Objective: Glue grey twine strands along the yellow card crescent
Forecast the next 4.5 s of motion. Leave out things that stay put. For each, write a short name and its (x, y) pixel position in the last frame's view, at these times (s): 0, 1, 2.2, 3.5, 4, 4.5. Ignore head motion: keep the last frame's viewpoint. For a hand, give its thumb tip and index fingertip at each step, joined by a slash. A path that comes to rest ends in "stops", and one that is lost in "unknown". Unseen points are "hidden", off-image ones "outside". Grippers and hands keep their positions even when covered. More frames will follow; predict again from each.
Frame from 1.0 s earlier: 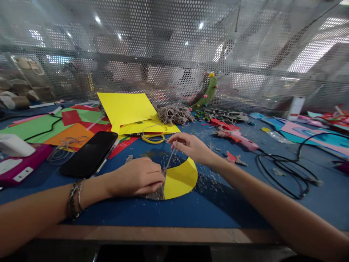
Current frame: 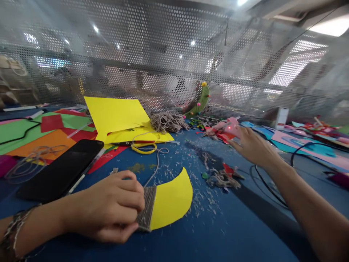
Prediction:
pink hot glue gun: (216, 151) (174, 172) (170, 176) (175, 165) (177, 159) (178, 157)
left hand: (137, 214)/(125, 222) (131, 229)/(140, 226) (129, 224)/(141, 226) (125, 224)/(138, 227) stops

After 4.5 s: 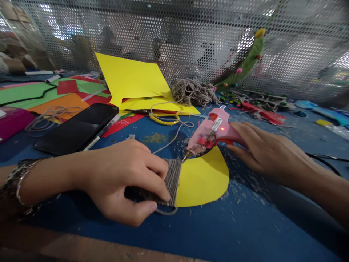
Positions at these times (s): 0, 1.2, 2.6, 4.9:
pink hot glue gun: (213, 132) hidden (260, 126) (260, 126)
loose grey twine strand: (176, 136) (176, 136) (162, 141) (166, 139)
left hand: (148, 198)/(164, 205) (162, 176)/(180, 173) outside/(174, 216) unknown

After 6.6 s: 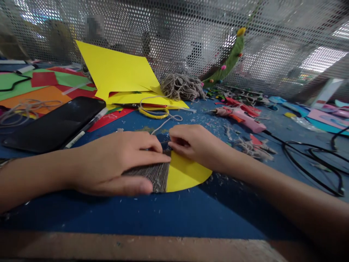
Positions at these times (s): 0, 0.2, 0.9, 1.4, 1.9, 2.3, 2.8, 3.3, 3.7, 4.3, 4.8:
yellow card crescent partly wrapped in twine: (168, 173) (168, 173) (170, 173) (169, 171) (169, 171) (169, 171) (170, 171) (173, 174) (192, 150) (187, 138) (187, 157)
loose grey twine strand: (161, 125) (158, 128) (160, 128) (168, 116) (170, 120) (161, 126) (171, 138) (176, 135) (175, 130) (174, 124) (174, 120)
left hand: (158, 186)/(168, 164) (149, 220)/(165, 173) (144, 224)/(161, 185) (166, 140)/(169, 133) (174, 128)/(168, 128) (170, 104)/(167, 106) (190, 127)/(170, 126) (187, 124)/(188, 132) (188, 131)/(188, 127) (159, 131)/(158, 127) (166, 162)/(170, 155)
right hand: (172, 142)/(181, 147) (172, 142)/(181, 147) (172, 142)/(181, 145) (174, 144)/(176, 146) (187, 129)/(175, 124) (199, 149)/(186, 144) (194, 177)/(183, 152) (196, 147)/(197, 155) (220, 123)/(222, 132) (238, 160)/(215, 164) (206, 229)/(197, 225)

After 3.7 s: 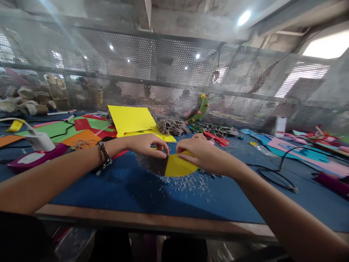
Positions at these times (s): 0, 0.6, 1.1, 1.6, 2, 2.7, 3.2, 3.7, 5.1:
pink hot glue gun: (211, 147) (211, 147) (211, 147) (211, 147) (211, 147) (211, 147) (212, 139) (199, 143) (187, 159)
left hand: (165, 158)/(167, 155) (154, 158)/(153, 156) (158, 177)/(161, 172) (158, 172)/(155, 172) (158, 178)/(155, 180) (159, 176)/(156, 181) (157, 177)/(152, 182) stops
right hand: (177, 154)/(180, 158) (180, 168)/(178, 173) (174, 204)/(171, 205) (175, 178)/(171, 163) (174, 169)/(166, 156) (215, 141)/(218, 143) (214, 141)/(218, 144) (196, 154)/(208, 152) (188, 166)/(189, 158)

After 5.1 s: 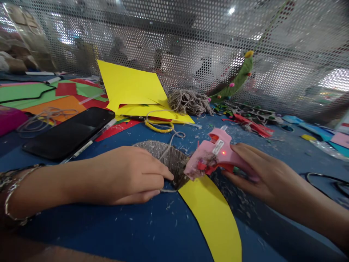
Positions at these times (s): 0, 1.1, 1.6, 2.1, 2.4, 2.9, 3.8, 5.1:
pink hot glue gun: (215, 154) (220, 147) (222, 144) (224, 142) (225, 141) (226, 140) (223, 147) (224, 145)
right hand: (223, 169)/(221, 154) (227, 163)/(227, 150) (229, 161)/(229, 149) (229, 158)/(232, 151) (230, 158)/(231, 147) (232, 157)/(234, 147) (231, 164)/(232, 152) (230, 160)/(231, 149)

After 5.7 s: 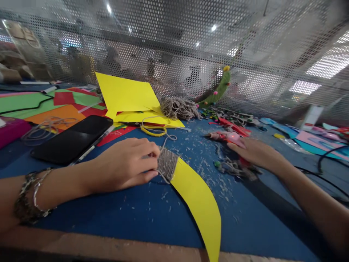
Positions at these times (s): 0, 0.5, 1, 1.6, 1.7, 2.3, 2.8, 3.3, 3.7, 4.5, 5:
yellow card crescent partly wrapped in twine: (174, 170) (176, 173) (175, 169) (172, 181) stops
loose grey twine strand: (166, 140) (167, 142) (172, 139) (179, 155) (179, 154) (176, 152) (174, 150) stops
left hand: (156, 169)/(150, 171) (155, 158)/(163, 157) (159, 162)/(164, 149) (152, 177)/(163, 160) (153, 174)/(166, 163) (148, 198)/(166, 199) (148, 197)/(165, 197) (143, 192)/(165, 199) (157, 220)/(172, 184) (151, 230)/(168, 192) (156, 176)/(155, 172)
right hand: (229, 143)/(238, 150) (169, 173)/(163, 173) (185, 165)/(180, 169) (188, 173)/(187, 179) (187, 175)/(186, 179) (184, 166)/(188, 174) (180, 162)/(188, 169) (179, 160)/(187, 167) stops

